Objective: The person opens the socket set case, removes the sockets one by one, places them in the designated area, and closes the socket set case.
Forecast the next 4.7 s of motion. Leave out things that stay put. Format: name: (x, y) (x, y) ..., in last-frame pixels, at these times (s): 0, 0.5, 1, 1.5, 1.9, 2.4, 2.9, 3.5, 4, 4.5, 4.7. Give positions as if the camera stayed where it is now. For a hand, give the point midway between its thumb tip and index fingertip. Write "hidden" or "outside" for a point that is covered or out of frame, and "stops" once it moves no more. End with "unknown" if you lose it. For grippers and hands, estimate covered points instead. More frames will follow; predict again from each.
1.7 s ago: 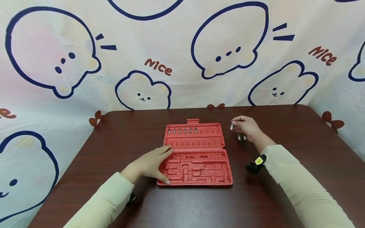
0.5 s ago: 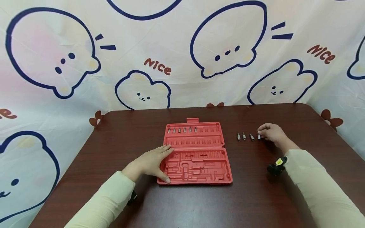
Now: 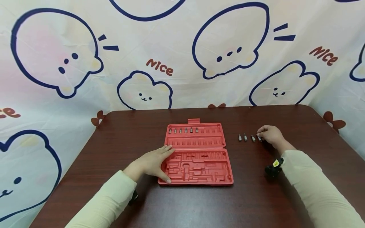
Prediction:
small silver bit socket: (197, 130) (197, 130) (197, 130) (197, 130) (197, 130) (197, 130) (197, 131) (197, 131) (197, 129) (213, 121) (222, 121)
right hand: (254, 134) (254, 133) (247, 127) (225, 125) (207, 126) (195, 126) (194, 131) (192, 126) (194, 123) (210, 115) (220, 116)

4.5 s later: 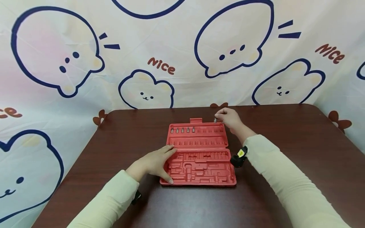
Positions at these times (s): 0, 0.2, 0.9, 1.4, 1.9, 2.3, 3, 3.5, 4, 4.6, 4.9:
small silver bit socket: (215, 120) (225, 121) (259, 130) (268, 139) stops
right hand: (213, 115) (223, 115) (255, 123) (262, 132) (260, 133) (260, 134) (258, 127) (227, 122) (199, 125) (191, 128) (188, 129)

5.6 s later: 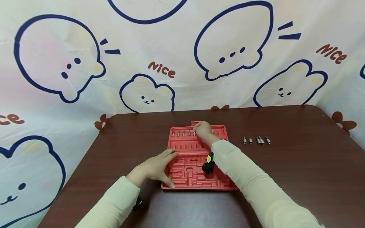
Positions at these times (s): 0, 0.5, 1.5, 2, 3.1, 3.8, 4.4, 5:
small silver bit socket: (194, 133) (199, 128) (247, 131) (272, 139) (277, 140) stops
right hand: (192, 128) (196, 123) (244, 125) (267, 133) (271, 136) (271, 133) (252, 128) (221, 128)

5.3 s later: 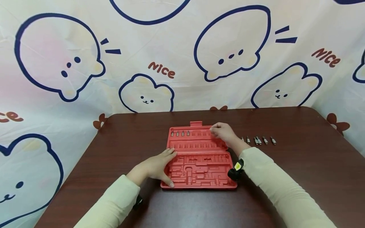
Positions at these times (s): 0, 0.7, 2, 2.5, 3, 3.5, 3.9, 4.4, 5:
small silver bit socket: (188, 134) (188, 134) (188, 131) (193, 128) (213, 130) (245, 133) (268, 134) (280, 140) (280, 140)
right hand: (207, 129) (186, 129) (185, 127) (191, 124) (209, 124) (241, 128) (264, 128) (274, 134) (275, 136)

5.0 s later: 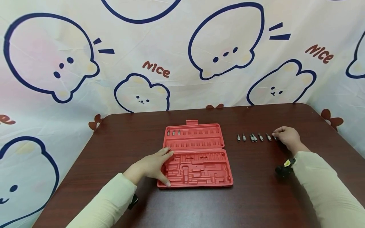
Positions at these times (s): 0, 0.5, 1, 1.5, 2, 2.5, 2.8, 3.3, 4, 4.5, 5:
small silver bit socket: (179, 133) (179, 133) (179, 133) (179, 133) (179, 133) (179, 133) (179, 133) (179, 133) (179, 133) (180, 130) (186, 125)
right hand: (270, 134) (271, 132) (263, 126) (236, 129) (205, 129) (185, 128) (177, 129) (175, 131) (174, 129) (176, 126) (182, 120)

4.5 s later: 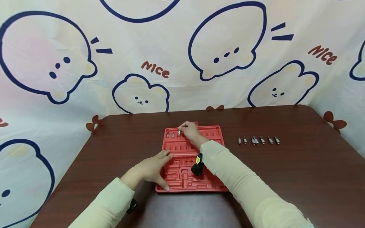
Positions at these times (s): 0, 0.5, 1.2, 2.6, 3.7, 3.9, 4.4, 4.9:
small silver bit socket: (180, 132) (185, 127) (226, 131) (285, 140) stops
right hand: (176, 128) (182, 122) (223, 126) (279, 134) (281, 132) (277, 129) (243, 129) (210, 130)

